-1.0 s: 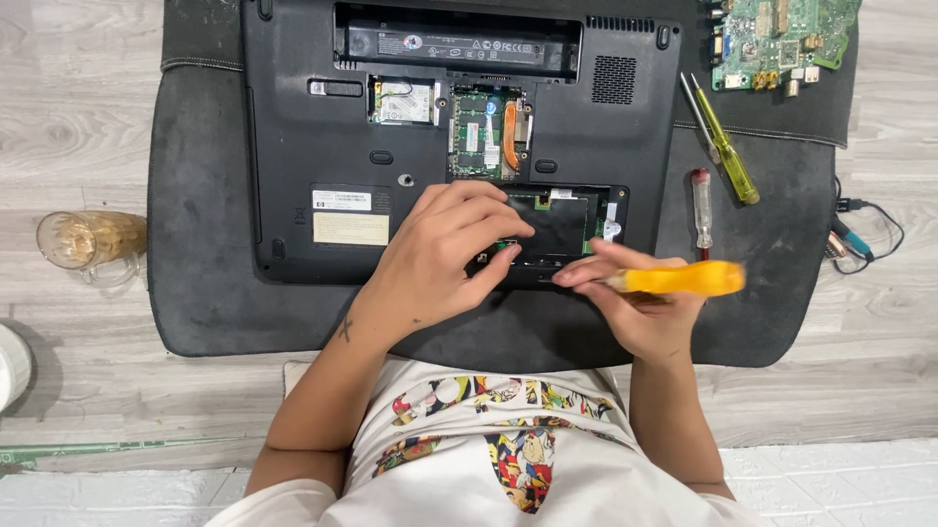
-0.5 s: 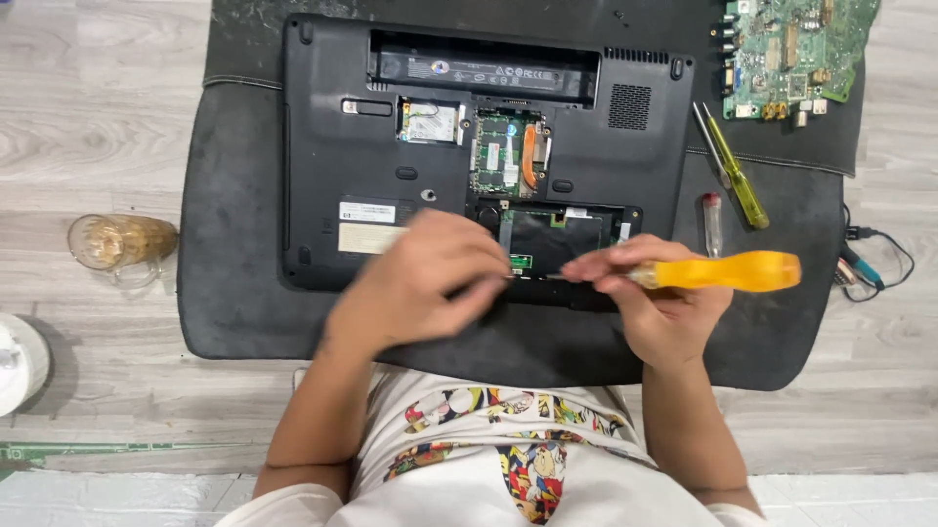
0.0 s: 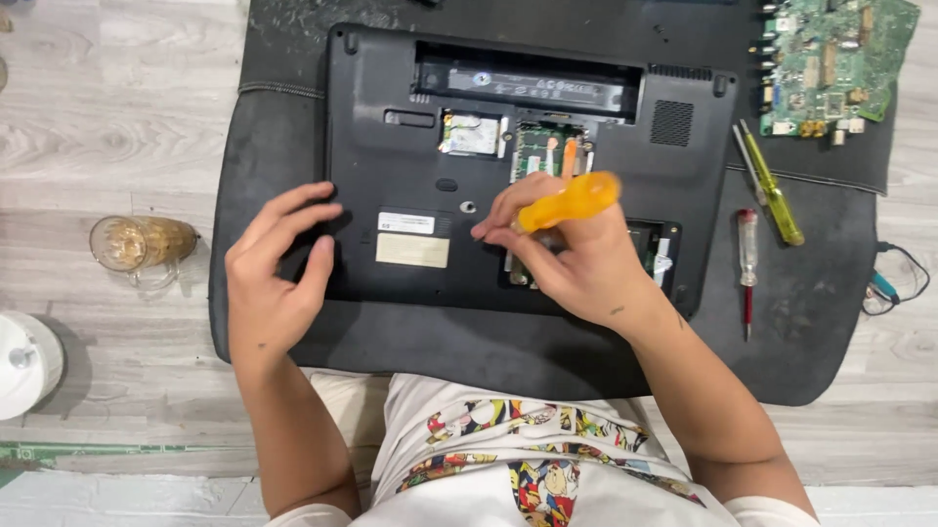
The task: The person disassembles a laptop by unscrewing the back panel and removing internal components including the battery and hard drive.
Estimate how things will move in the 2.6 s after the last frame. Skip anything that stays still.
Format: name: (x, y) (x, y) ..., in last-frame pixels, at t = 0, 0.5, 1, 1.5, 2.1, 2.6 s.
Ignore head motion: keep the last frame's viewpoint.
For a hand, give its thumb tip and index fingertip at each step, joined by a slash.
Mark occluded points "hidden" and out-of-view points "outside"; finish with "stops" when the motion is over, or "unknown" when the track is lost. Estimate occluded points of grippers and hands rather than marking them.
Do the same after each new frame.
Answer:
orange-handled screwdriver: (554, 209) (462, 284) (467, 306) (421, 306) (442, 328) (455, 330)
left hand: (328, 235)/(342, 209) (326, 270)/(338, 244) (403, 337)/(420, 295) (446, 321)/(441, 285) (468, 348)/(460, 307) (332, 335)/(350, 246)
right hand: (486, 236)/(509, 236) (424, 298)/(435, 297) (466, 307)/(432, 293) (429, 301)/(449, 294) (434, 318)/(446, 313) (438, 312)/(423, 320)

